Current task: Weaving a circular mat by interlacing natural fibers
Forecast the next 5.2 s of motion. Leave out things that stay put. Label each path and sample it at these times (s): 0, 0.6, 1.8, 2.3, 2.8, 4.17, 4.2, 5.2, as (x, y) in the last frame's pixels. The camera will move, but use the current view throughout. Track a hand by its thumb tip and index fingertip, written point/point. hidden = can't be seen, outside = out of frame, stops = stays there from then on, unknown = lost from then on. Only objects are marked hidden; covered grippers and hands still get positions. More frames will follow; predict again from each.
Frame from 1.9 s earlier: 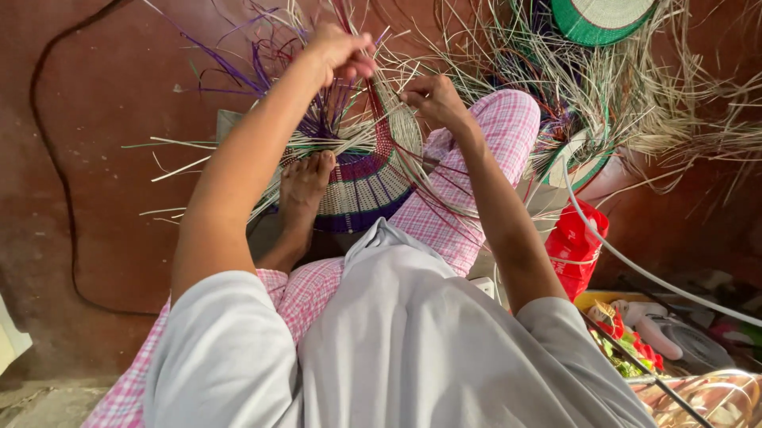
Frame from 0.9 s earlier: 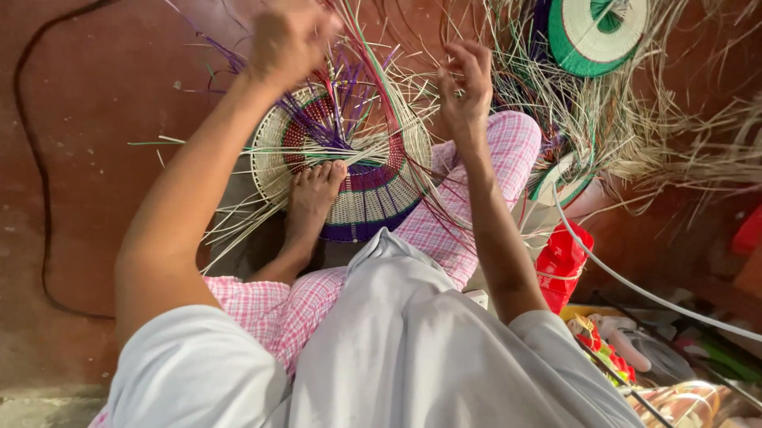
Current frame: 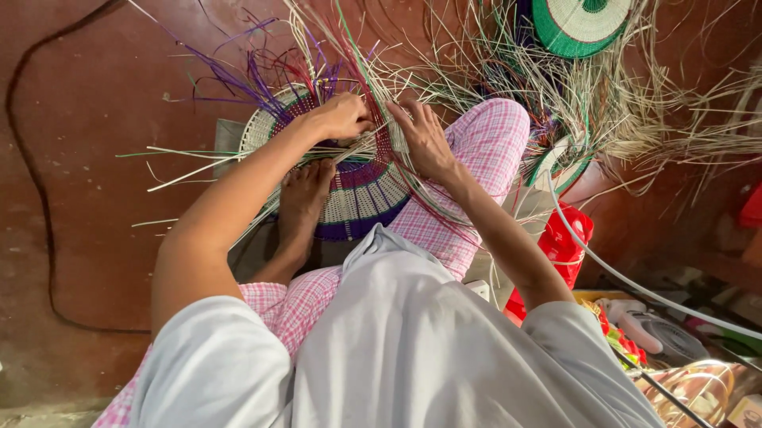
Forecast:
bunch of cream and red weaving fibers: (375, 93) (393, 93) (360, 85) (375, 68) (373, 66) (363, 66) stops
left hand: (369, 130)/(355, 135) (366, 140)/(368, 140) (374, 134)/(371, 128) (383, 134)/(377, 119) (384, 130)/(375, 118) (393, 122)/(374, 114) (393, 124)/(375, 116) (389, 122)/(388, 112)
right hand: (407, 140)/(384, 103) (401, 126)/(405, 106) (373, 130)/(383, 123) (376, 116)/(382, 114) (377, 110)/(383, 109) (380, 108)/(388, 105) (383, 114)/(390, 111) (376, 93)/(381, 86)

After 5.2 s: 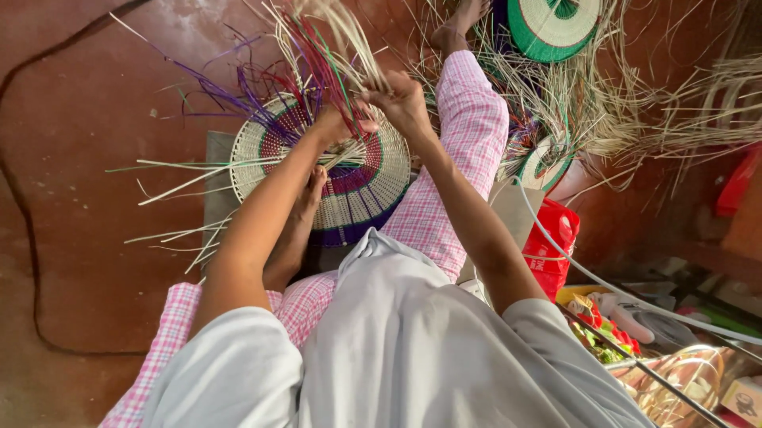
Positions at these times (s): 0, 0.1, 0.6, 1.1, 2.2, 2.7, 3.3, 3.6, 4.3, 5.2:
left hand: (378, 127)/(377, 117) (375, 127)/(372, 113) (381, 124)/(375, 108) (379, 118)/(373, 104) (385, 108)/(374, 99) (386, 106)/(373, 100) (384, 99)/(370, 98) (386, 97)/(370, 98) (390, 95)/(372, 102) (344, 47)/(337, 65)
right hand: (365, 99)/(369, 92) (373, 117)/(379, 114) (367, 115)/(378, 115) (377, 108)/(386, 104) (378, 107)/(389, 111) (371, 100)/(379, 101) (378, 128)/(380, 125) (382, 94)/(381, 102) (383, 77)/(387, 80) (388, 116)/(392, 112)

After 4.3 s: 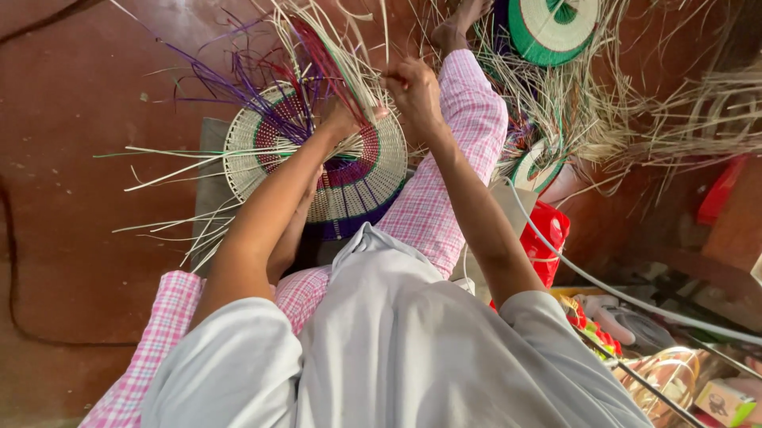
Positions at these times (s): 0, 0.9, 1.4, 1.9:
bunch of cream and red weaving fibers: (350, 78) (362, 76) (333, 65) (365, 103)
left hand: (390, 96)/(371, 102) (344, 46)/(337, 64) outside (381, 43)/(385, 54)
right hand: (383, 77)/(388, 80) (389, 116)/(392, 113) (493, 181)/(489, 191) (505, 171)/(516, 153)

